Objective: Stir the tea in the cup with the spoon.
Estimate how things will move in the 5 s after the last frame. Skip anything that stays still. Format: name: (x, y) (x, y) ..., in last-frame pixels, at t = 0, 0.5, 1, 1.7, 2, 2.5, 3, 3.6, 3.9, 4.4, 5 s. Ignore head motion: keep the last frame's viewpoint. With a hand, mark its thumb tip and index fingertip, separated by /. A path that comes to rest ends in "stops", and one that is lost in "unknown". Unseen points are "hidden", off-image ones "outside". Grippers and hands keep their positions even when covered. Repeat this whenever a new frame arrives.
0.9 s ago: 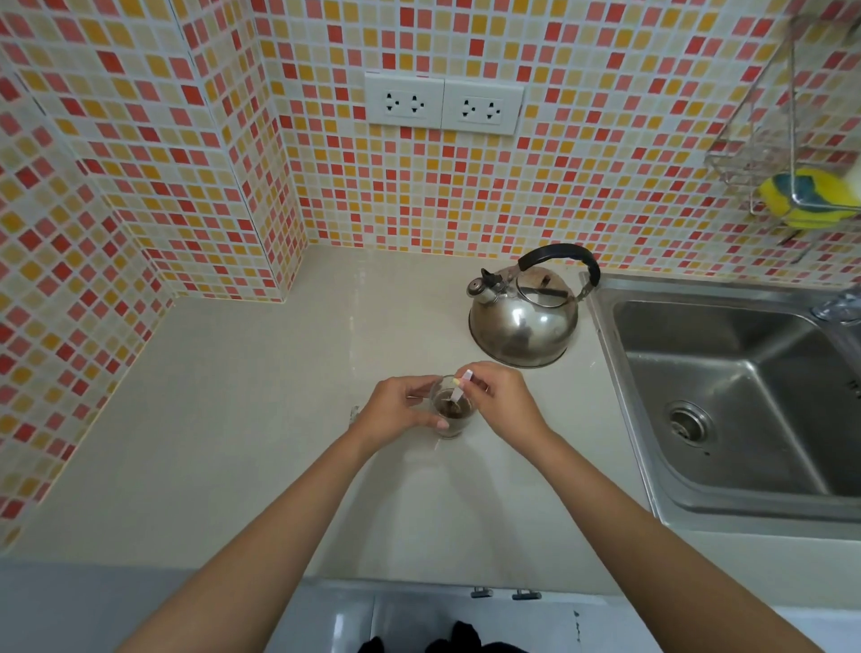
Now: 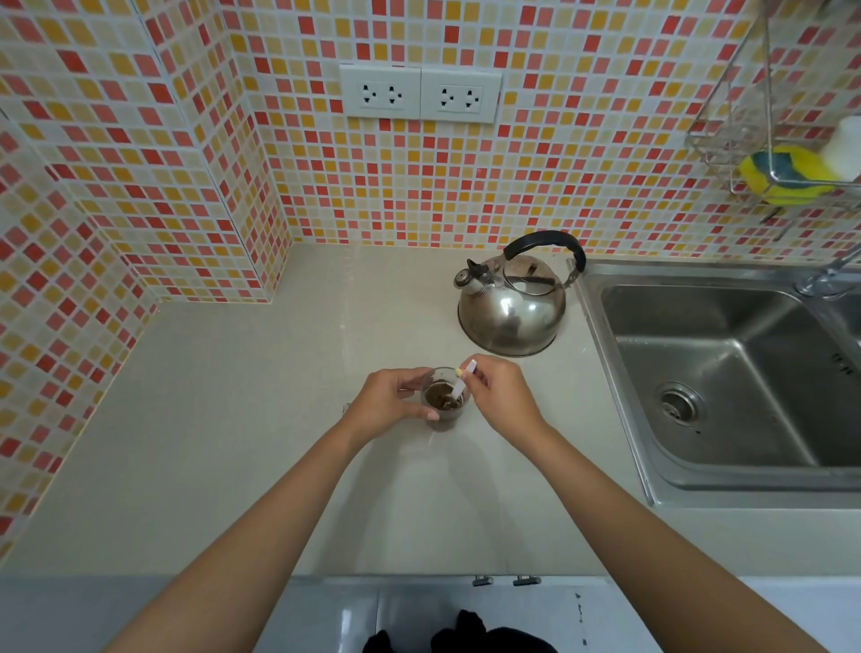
right hand: (464, 370)/(465, 383) (478, 369)/(471, 381) (463, 381)/(461, 392) (465, 371)/(464, 386) (470, 370)/(468, 384) (501, 366)/(490, 366) (462, 372)/(459, 385) (449, 369)/(454, 386) (455, 368)/(455, 379) (458, 370)/(460, 386) (469, 369)/(466, 384)

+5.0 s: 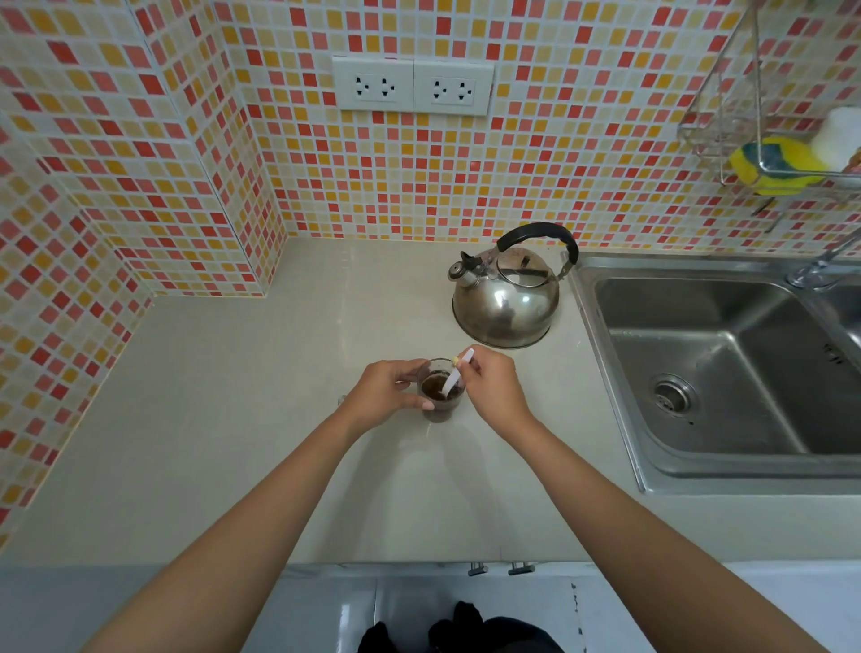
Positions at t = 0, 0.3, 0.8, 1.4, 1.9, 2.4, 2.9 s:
right hand: (462, 360)/(459, 374) (490, 351)/(481, 358) (451, 365)/(450, 378) (463, 360)/(460, 381) (462, 358)/(458, 373) (474, 366)/(468, 374) (462, 365)/(466, 372)

